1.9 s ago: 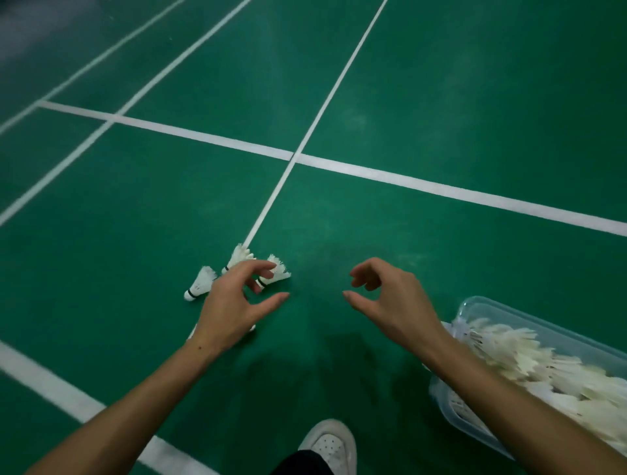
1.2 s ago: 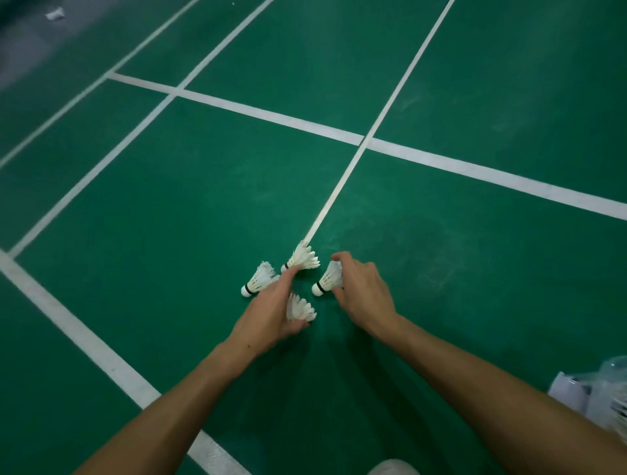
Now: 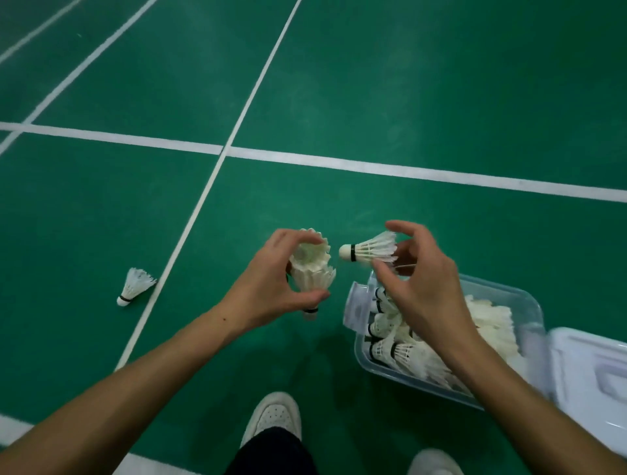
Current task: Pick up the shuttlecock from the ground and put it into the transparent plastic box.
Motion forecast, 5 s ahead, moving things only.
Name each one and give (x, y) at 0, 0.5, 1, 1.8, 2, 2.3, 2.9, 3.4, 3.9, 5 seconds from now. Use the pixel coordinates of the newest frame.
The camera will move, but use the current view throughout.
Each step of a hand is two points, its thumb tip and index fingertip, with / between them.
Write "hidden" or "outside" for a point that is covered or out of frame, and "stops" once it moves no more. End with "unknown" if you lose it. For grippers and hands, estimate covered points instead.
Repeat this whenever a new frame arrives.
white feather shuttlecock: (370, 250) (481, 293) (442, 292) (452, 283) (464, 275) (500, 299) hidden hidden hidden hidden
bunch of white shuttlecocks: (312, 266) (403, 287) (407, 284) (427, 305) (427, 300) (420, 300) (430, 304) (424, 302) (455, 306) (452, 308)
left hand: (326, 297)/(321, 244) (421, 324)/(418, 267) (426, 317)/(423, 263) (442, 334)/(463, 270) (435, 332)/(466, 256) (412, 332)/(439, 262) (418, 324)/(450, 275) (428, 329)/(446, 261) (456, 325)/(484, 272) (433, 303)/(455, 290)
right hand: (373, 261)/(387, 224) (476, 305)/(497, 273) (430, 302)/(444, 282) (444, 283)/(451, 279) (463, 284)/(471, 281) (503, 309)/(518, 305) (453, 295)/(460, 296) (497, 299)/(501, 289) (471, 320)/(477, 319) (475, 323)/(480, 320)

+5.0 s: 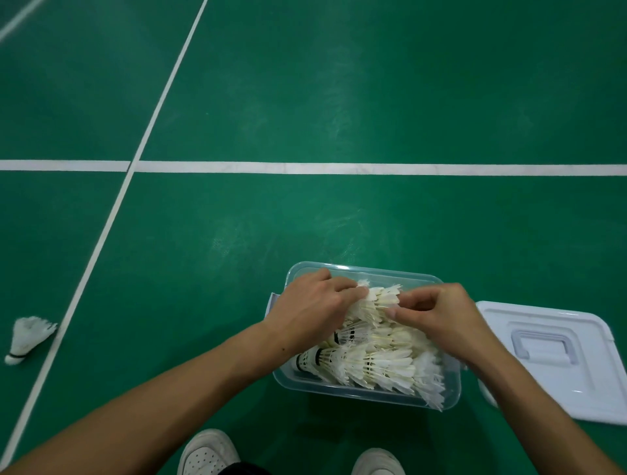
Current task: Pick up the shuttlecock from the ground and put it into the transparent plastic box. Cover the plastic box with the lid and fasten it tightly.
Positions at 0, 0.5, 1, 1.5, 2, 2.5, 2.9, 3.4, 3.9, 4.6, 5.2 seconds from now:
bunch of white shuttlecocks: (372, 302) (338, 294) (338, 294) (338, 294) (338, 294) (338, 294) (338, 294) (338, 294) (338, 294) (338, 294) hidden
white feather shuttlecock: (28, 339) (28, 339) (71, 314) (112, 290) (151, 267) (287, 290) (313, 327) (310, 320) stops
white plastic lid with handle: (549, 359) (549, 359) (549, 359) (549, 359) (549, 359) (549, 359) (549, 359) (549, 359) (549, 359) (553, 358) (503, 289)
left hand: (349, 302)/(368, 285) (198, 283)/(195, 265) unknown
right hand: (385, 316)/(391, 313) (404, 295)/(404, 286) unknown

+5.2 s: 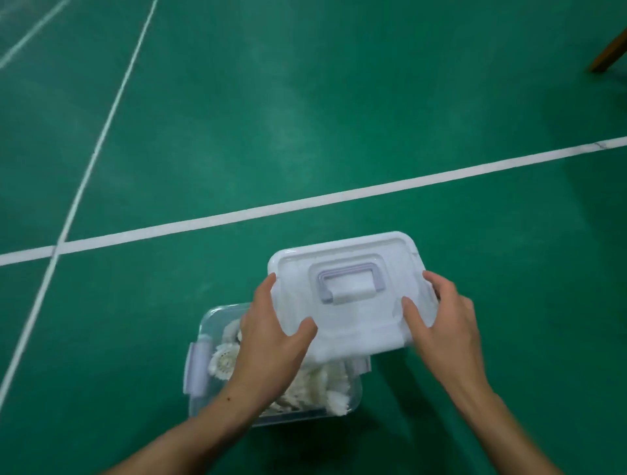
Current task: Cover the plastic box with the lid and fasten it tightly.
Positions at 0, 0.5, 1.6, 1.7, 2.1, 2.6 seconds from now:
white plastic lid with handle: (351, 296) (280, 374) (286, 357) stops
left hand: (312, 320)/(275, 270) (184, 405)/(162, 353) (208, 362)/(183, 350) (209, 362)/(201, 360) (204, 364)/(196, 349) (203, 352)/(201, 350)
right hand: (408, 301)/(426, 275) (335, 395)/(351, 348) (338, 352)/(363, 336) (337, 355)/(345, 346) (340, 354)/(350, 330) (333, 343)/(348, 324)

